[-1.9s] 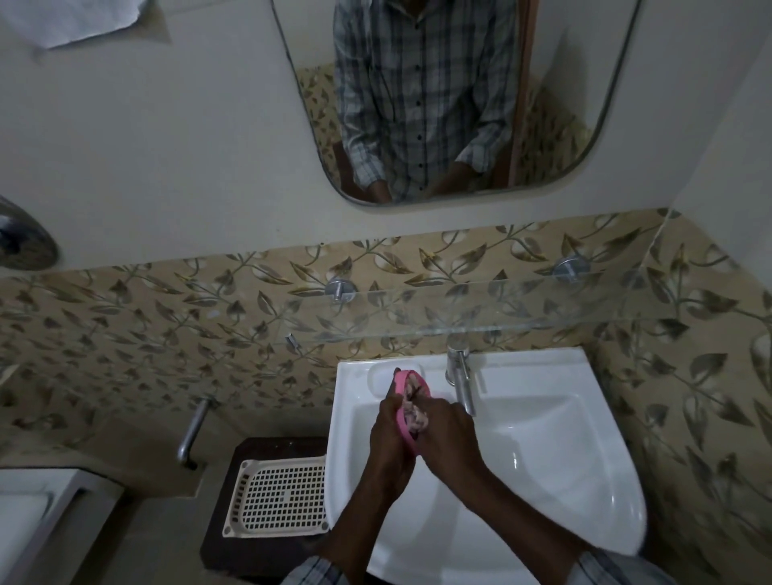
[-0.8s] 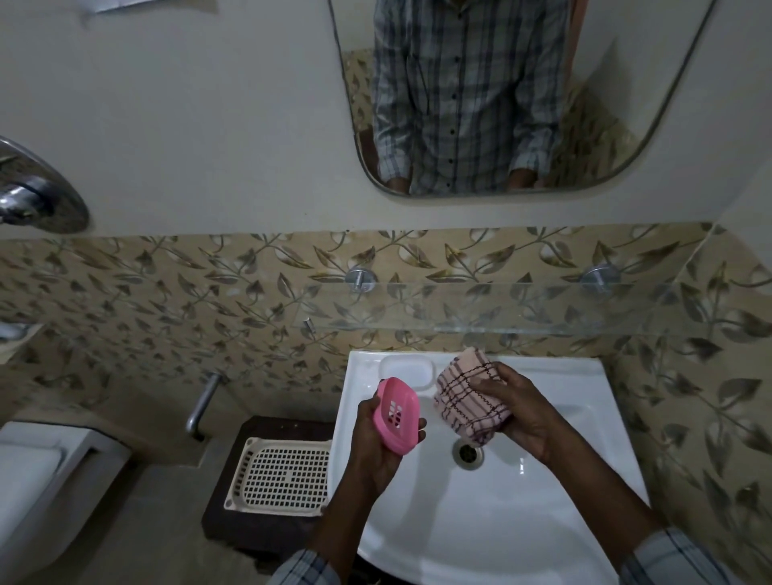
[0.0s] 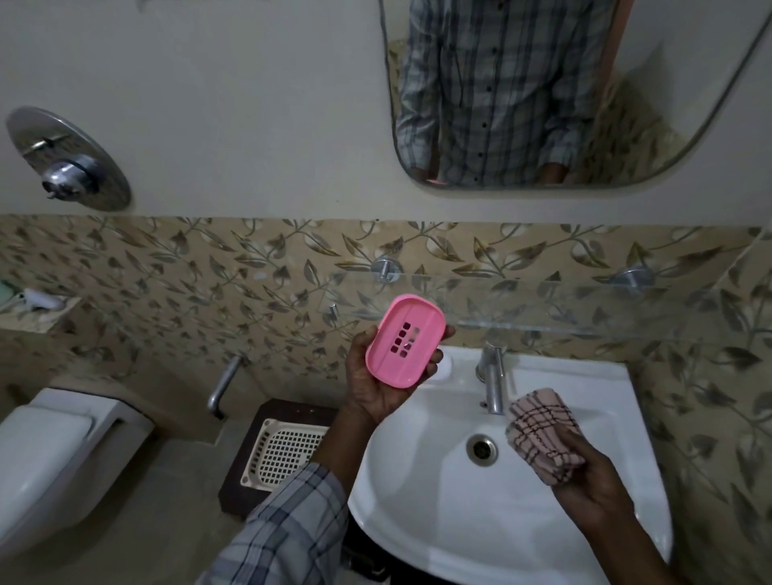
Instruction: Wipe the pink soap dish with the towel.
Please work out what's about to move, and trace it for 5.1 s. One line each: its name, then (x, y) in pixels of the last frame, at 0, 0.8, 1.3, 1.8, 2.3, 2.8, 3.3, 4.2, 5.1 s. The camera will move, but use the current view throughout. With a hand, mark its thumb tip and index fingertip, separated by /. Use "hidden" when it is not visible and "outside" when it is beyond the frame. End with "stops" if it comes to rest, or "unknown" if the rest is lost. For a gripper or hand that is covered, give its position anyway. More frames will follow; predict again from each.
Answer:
pink soap dish: (405, 341) (446, 355) (433, 390) (444, 388) (421, 384) (437, 397) (425, 380) (445, 372) (456, 388)
checked towel: (544, 435) (449, 376) (451, 391) (471, 383) (507, 369) (507, 389) (506, 410) (457, 402) (492, 405)
left hand: (390, 325)/(440, 323) (437, 340)/(466, 346) (435, 366)/(464, 373) (444, 379)/(441, 343) (412, 365)/(444, 373) (425, 381)/(445, 380) (413, 363)/(446, 368) (426, 357)/(471, 378) (450, 374)/(452, 354)
right hand: (554, 430)/(540, 404) (452, 388)/(435, 369) (463, 406)/(448, 404) (463, 359)/(455, 358) (504, 347)/(501, 337) (459, 390)/(461, 387) (504, 385)/(493, 378) (472, 414)/(440, 392) (476, 401)/(485, 371)

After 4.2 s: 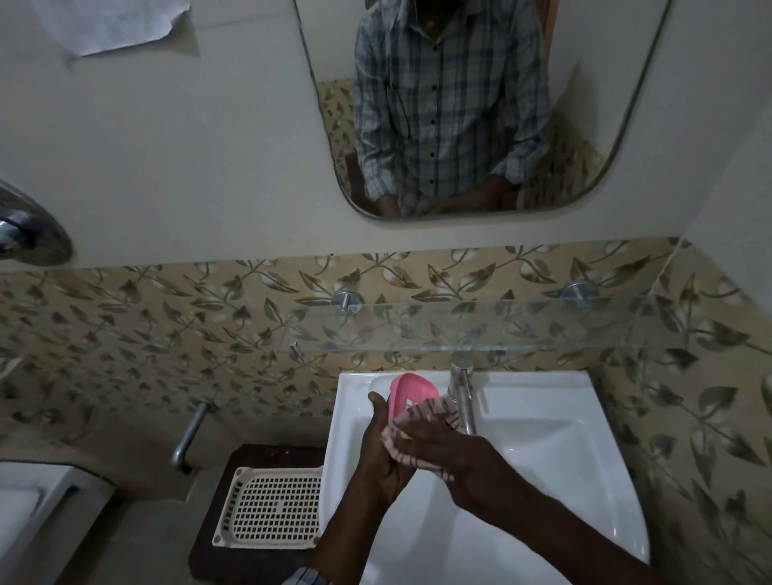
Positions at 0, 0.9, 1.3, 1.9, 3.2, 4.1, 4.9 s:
pink soap dish: (411, 400) (423, 417) (423, 429) (407, 410) (420, 419) (425, 432) (417, 411)
checked towel: (422, 432) (460, 429) (469, 406) (420, 397) (431, 409) (428, 391) (441, 398)
left hand: (390, 388)/(438, 404) (415, 403)/(417, 382) (420, 419)/(421, 432) (409, 407)/(419, 426) (420, 414)/(428, 420) (432, 406)/(427, 407) (420, 409)/(426, 420)
right hand: (438, 443)/(405, 424) (444, 427)/(450, 395) (467, 404)/(453, 377) (428, 406)/(415, 368) (456, 431)/(426, 383) (432, 399)/(417, 373) (442, 408)/(432, 371)

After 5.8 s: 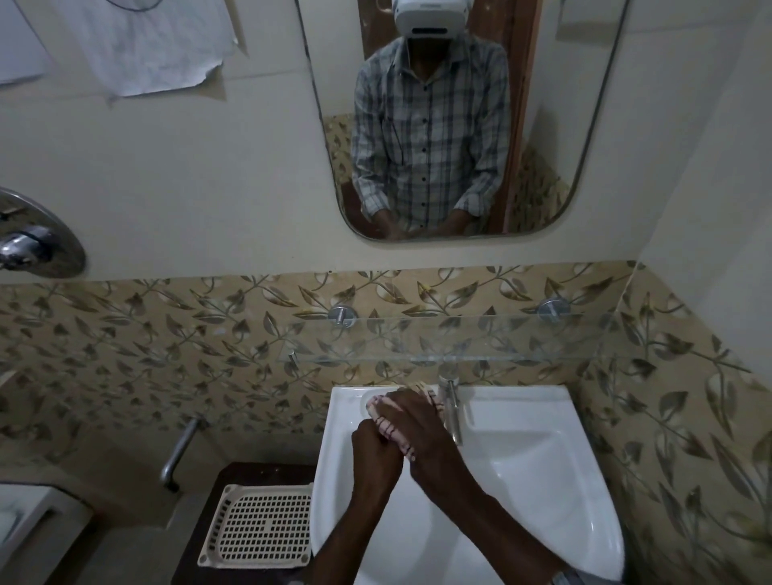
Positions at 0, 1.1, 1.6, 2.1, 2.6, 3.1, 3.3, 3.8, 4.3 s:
pink soap dish: hidden (426, 407) (401, 424) (404, 446) (408, 441) (404, 454) (409, 438) (403, 424) (407, 418)
checked towel: (393, 421) (456, 408) (432, 442) (411, 414) (418, 415) (403, 435) (413, 415) (426, 397) (432, 388)
left hand: (399, 431)/(413, 436) (396, 401)/(416, 407) (393, 403)/(423, 412) (409, 415)/(432, 420) (403, 415)/(434, 420) (411, 415)/(439, 418) (405, 410)/(433, 410) (396, 400)/(423, 399) (397, 397)/(423, 393)
right hand: (415, 421)/(393, 392) (454, 410)/(455, 378) (433, 432)/(422, 407) (411, 445)/(394, 423) (411, 429)/(398, 409) (398, 438)/(386, 424) (412, 410)/(399, 402) (416, 408)/(412, 396) (424, 392)/(427, 387)

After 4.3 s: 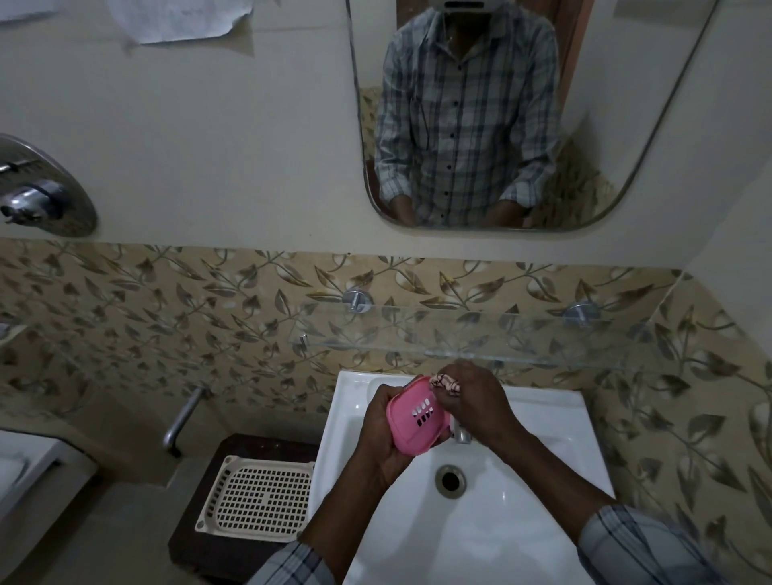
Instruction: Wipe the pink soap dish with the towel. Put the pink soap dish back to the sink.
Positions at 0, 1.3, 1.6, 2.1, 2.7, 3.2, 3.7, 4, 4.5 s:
pink soap dish: (419, 415) (418, 424) (403, 408) (401, 408) (398, 415) (434, 445) (532, 406) (520, 406) (523, 410)
checked towel: (446, 385) (460, 420) (430, 408) (404, 413) (448, 428) (419, 410) (394, 426) (399, 444) (407, 450)
left hand: (410, 392)/(437, 390) (406, 402)/(432, 406) (401, 399)/(425, 402) (391, 392)/(415, 399) (390, 398)/(423, 400) (451, 431)/(439, 407) (393, 422)/(400, 416) (403, 437)/(409, 440) (424, 439)/(412, 464)
right hand: (438, 389)/(441, 384) (451, 413)/(445, 400) (397, 427)/(392, 399) (401, 409)/(389, 395) (446, 410)/(450, 396) (428, 407)/(438, 427) (543, 416)/(545, 418) (525, 412)/(533, 424) (526, 411)/(530, 431)

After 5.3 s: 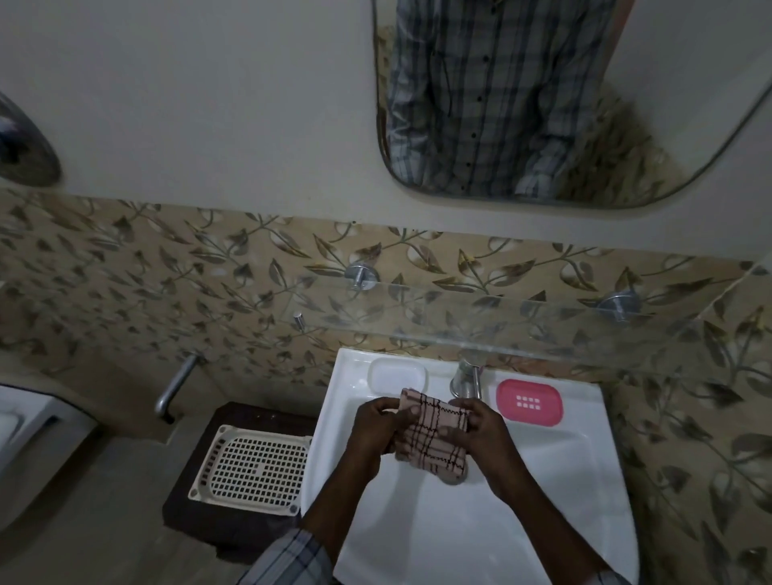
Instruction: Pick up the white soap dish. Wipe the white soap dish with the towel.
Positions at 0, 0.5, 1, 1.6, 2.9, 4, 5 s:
checked towel: (431, 434) (481, 469) (483, 425) (494, 411) (491, 406) (490, 432) (426, 461)
white soap dish: (397, 376) (397, 376) (412, 394) (420, 376) (414, 419) (405, 418) (401, 442)
left hand: (413, 405)/(405, 406) (387, 398)/(379, 350) (375, 420)/(405, 377) (377, 390)/(420, 378) (424, 450)/(413, 364) (402, 396)/(422, 407) (406, 415)/(442, 438)
right hand: (442, 433)/(450, 412) (486, 448)/(487, 442) (480, 418)/(497, 399) (487, 410)/(488, 393) (488, 401)/(497, 386) (488, 427)/(486, 412) (432, 488)/(430, 443)

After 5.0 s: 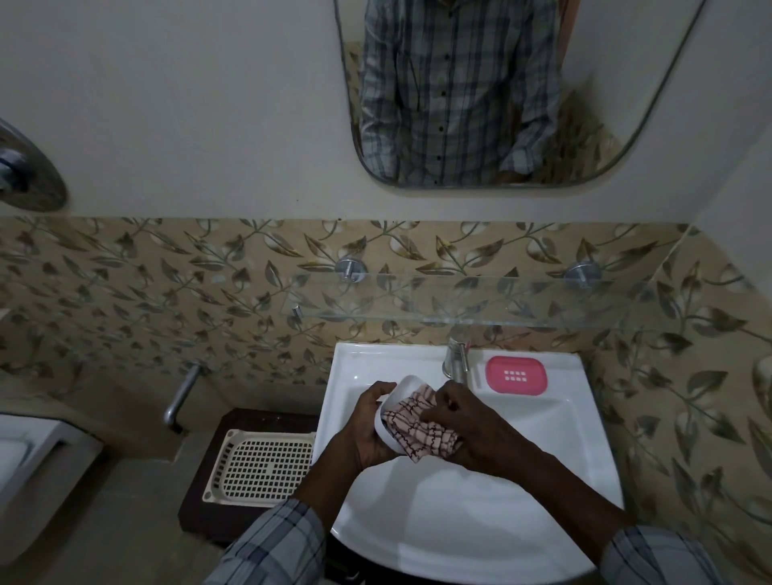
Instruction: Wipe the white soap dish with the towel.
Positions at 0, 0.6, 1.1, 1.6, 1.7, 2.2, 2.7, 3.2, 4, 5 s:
checked towel: (421, 425) (441, 393) (414, 436) (423, 432) (421, 434) (428, 425) (448, 396) (429, 433) (422, 409) (422, 415)
white soap dish: (398, 411) (399, 417) (403, 407) (410, 410) (410, 404) (419, 404) (429, 401) (430, 395) (411, 429) (411, 396)
left hand: (400, 388)/(434, 405) (396, 397)/(423, 418) (411, 393)/(421, 411) (418, 391)/(425, 409) (419, 391)/(419, 407) (417, 382)/(425, 401) (423, 378)/(412, 354) (416, 362)/(437, 386) (400, 380)/(439, 390) (390, 365)/(420, 387)
right hand: (428, 448)/(423, 409) (452, 390)/(450, 375) (433, 448)/(409, 419) (430, 445)/(411, 417) (426, 449)/(402, 420) (435, 430)/(428, 426) (419, 402)/(420, 386) (433, 435)/(420, 424) (421, 412)/(418, 380) (419, 408)/(409, 411)

